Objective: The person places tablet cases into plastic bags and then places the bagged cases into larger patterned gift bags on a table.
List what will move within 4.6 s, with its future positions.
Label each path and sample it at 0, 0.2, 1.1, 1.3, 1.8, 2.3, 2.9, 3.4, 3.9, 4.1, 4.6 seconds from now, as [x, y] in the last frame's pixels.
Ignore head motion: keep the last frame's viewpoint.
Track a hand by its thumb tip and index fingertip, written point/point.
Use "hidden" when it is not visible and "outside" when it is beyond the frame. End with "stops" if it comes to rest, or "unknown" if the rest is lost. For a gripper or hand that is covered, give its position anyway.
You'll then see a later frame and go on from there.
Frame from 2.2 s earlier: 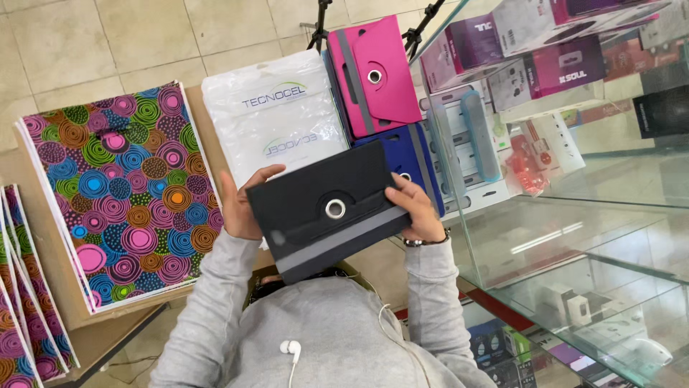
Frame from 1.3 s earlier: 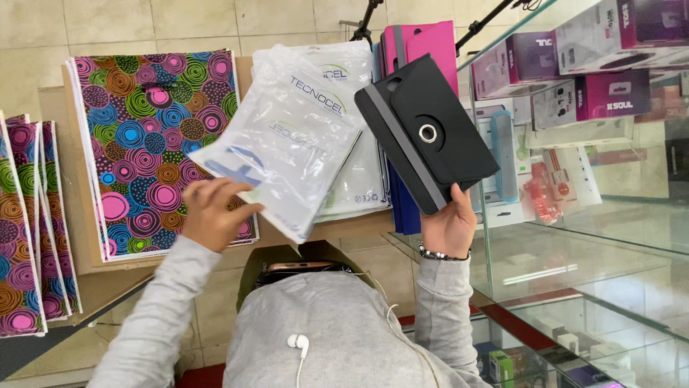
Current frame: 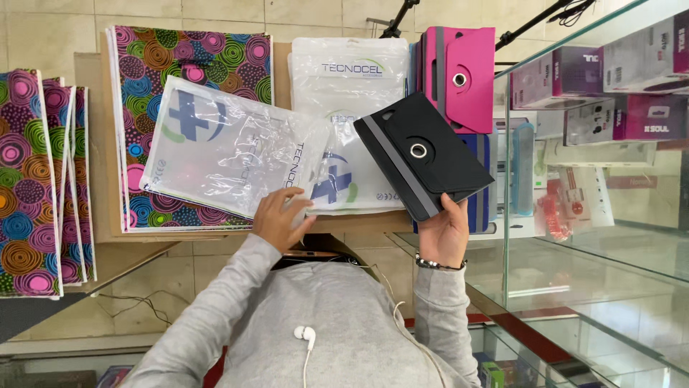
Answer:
black tablet case: [422, 154] [411, 155] [348, 187] [339, 191] [298, 185] [218, 190] [167, 199] [180, 212] [150, 239] [139, 236] [127, 232]
clear Tecnocel plastic bag: [237, 149] [235, 151] [225, 155] [217, 147] [223, 120] [241, 169] [166, 172] [181, 195] [136, 223] [127, 221] [124, 220]
left hand: [314, 216]/[308, 202] [315, 189]/[300, 175] [279, 165]/[278, 164] [267, 158]/[266, 157] [274, 195]/[273, 195] [256, 228]/[260, 230] [82, 198]/[51, 190] [112, 204]/[103, 198] [118, 216]/[101, 208] [110, 214]/[80, 193] [115, 210]/[75, 175]
right hand: [444, 194]/[458, 174] [435, 194]/[449, 176] [361, 242]/[397, 214] [354, 241]/[392, 206] [322, 225]/[363, 198] [300, 228]/[297, 214] [236, 211]/[253, 187] [231, 164]/[248, 118] [113, 211]/[126, 202] [107, 212]/[120, 204] [105, 205]/[112, 200]

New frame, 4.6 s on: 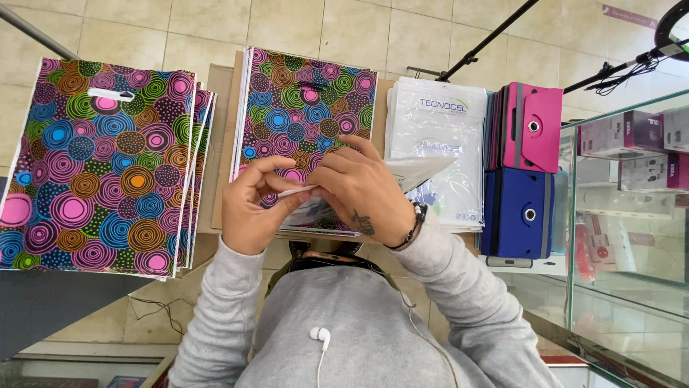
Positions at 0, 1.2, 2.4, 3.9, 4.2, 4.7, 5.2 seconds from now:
black tablet case: [322, 214] [329, 210] [353, 207] [391, 208] [379, 208] [362, 208] [351, 205]
clear Tecnocel plastic bag: [314, 205] [323, 201] [352, 197] [385, 199] [359, 200] [359, 199] [342, 196]
left hand: [312, 195]/[293, 162] [305, 195]/[302, 195] [333, 193]/[328, 182] [389, 195]/[377, 196] [406, 194]/[396, 192] [337, 211]/[332, 193] [295, 202]/[283, 191]
right hand: [310, 189]/[317, 186] [325, 186]/[338, 183] [365, 184]/[377, 181] [412, 193]/[430, 151] [409, 197]/[423, 159] [390, 199]/[392, 196] [372, 211]/[373, 187]

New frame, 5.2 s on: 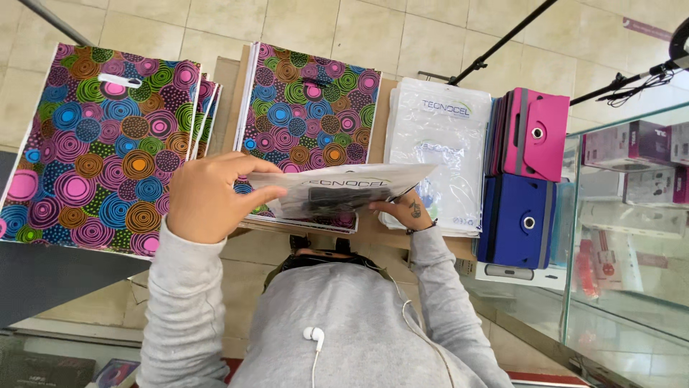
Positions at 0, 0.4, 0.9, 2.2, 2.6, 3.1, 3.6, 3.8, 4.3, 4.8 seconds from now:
black tablet case: [344, 198] [346, 193] [471, 170] [547, 197] [537, 197] [525, 198] [498, 188] [492, 185] [483, 194] [450, 197]
clear Tecnocel plastic bag: [336, 189] [342, 179] [526, 146] [602, 186] [595, 185] [585, 186] [553, 164] [549, 155] [521, 165] [479, 176]
colorful circle-patterned gift bag: [309, 135] [309, 135] [307, 134] [326, 125] [313, 127] [307, 128] [303, 128] [303, 130] [310, 140] [328, 145]
left hand: [284, 188]/[274, 177] [285, 162]/[240, 89] [356, 185]/[351, 175] [301, 176]/[313, 176] [331, 176]/[338, 174] [377, 189]/[376, 175] [373, 189]/[369, 189] [369, 192]/[367, 187] [375, 183]/[357, 184] [397, 189]/[384, 189]
right hand: [368, 208]/[371, 184] [367, 198]/[374, 169] [500, 198]/[520, 190] [559, 234]/[575, 240] [556, 230]/[569, 236] [547, 230]/[564, 232] [525, 209]/[541, 207] [523, 204]/[542, 201] [508, 198]/[523, 195] [477, 196]/[488, 195]

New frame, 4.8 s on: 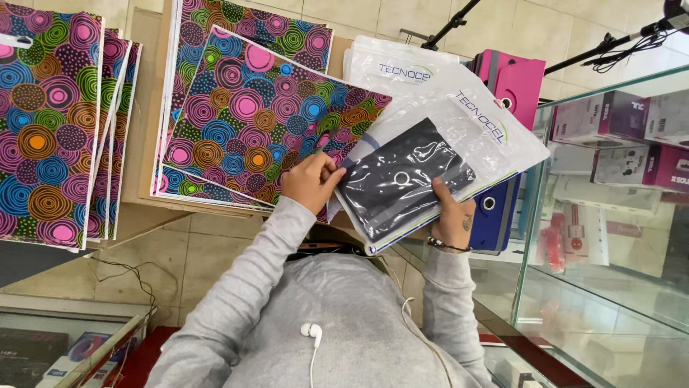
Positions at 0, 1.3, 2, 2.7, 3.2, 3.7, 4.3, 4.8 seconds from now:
black tablet case: [405, 179] [386, 164] [378, 151] hidden hidden hidden hidden hidden
clear Tecnocel plastic bag: [436, 156] [429, 147] [412, 129] [344, 99] hidden hidden hidden hidden
colorful circle-patterned gift bag: [269, 121] [291, 162] [310, 178] [283, 180] [52, 328] outside outside outside
left hand: [346, 171]/[331, 171] [363, 172]/[355, 175] [326, 107]/[325, 97] [207, 114]/[149, 120] [34, 295]/[36, 282] outside outside [48, 198]/outside
right hand: [431, 179]/[446, 176] [390, 187]/[406, 174] [388, 199]/[398, 168] [455, 147]/[503, 106] [338, 130]/[354, 77] outside [101, 76]/[123, 82] [123, 45]/[144, 35]

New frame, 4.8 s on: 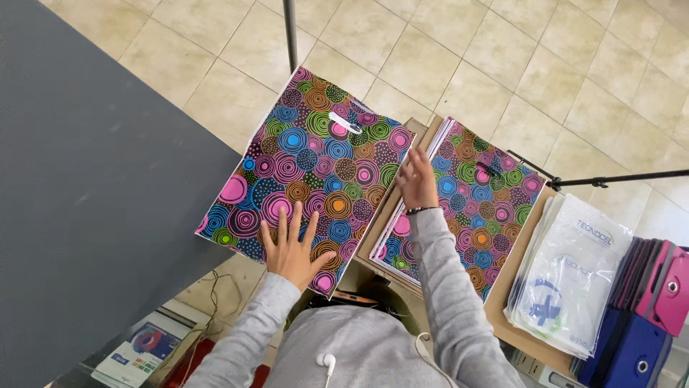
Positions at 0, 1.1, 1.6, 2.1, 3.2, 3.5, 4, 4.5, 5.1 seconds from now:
blue tablet case: [630, 354] [630, 354] [647, 365] outside outside outside outside [681, 348] [660, 353]
clear Tecnocel plastic bag: [568, 274] [568, 274] [568, 274] [568, 274] [546, 268] [493, 244] [509, 247] [477, 246] [473, 243]
left hand: [336, 253]/[317, 210] [517, 339]/[524, 321] [609, 377]/[583, 333] [647, 376]/[633, 359] [526, 321]/[532, 320] [458, 244]/[475, 245] [579, 308]/[620, 287] [532, 329]/[537, 302] [530, 314]/[528, 305]
right hand: [415, 153]/[418, 145] [564, 381]/[560, 374] outside outside outside outside outside/[680, 385] [676, 387]/[667, 368] outside/[645, 374]

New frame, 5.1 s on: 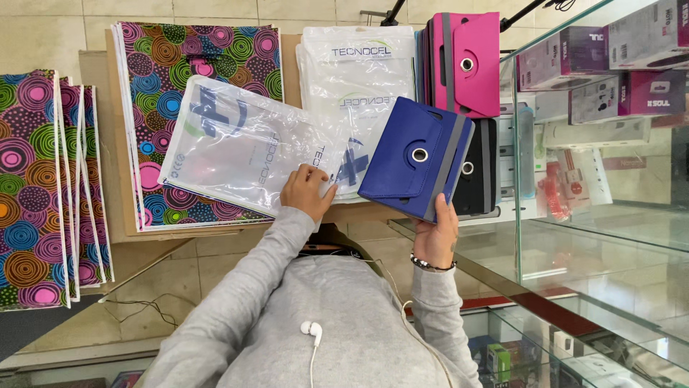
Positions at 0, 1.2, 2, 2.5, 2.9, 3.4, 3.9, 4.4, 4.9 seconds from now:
blue tablet case: [417, 157] [368, 200] [294, 167] [252, 165] [236, 184] [329, 182] [327, 200] [327, 201] [329, 205]
clear Tecnocel plastic bag: [256, 149] [250, 128] [328, 162] [297, 114] [262, 141] [356, 148] [371, 158] [368, 164] [369, 165]
left hand: [335, 187]/[325, 180] [312, 159]/[309, 161] [345, 198]/[343, 201] [239, 131]/[251, 137] [117, 139]/outside [267, 151]/[262, 146] [303, 162]/[298, 160] [302, 172]/[297, 174] [305, 172]/[304, 175]
right hand: [443, 195]/[436, 183] [408, 216]/[398, 205] [380, 177]/[373, 159] [270, 260]/[299, 207] [366, 106]/[391, 88] [441, 115]/[460, 95] [313, 155]/[319, 152] [305, 163]/[318, 159] [306, 162]/[321, 163]

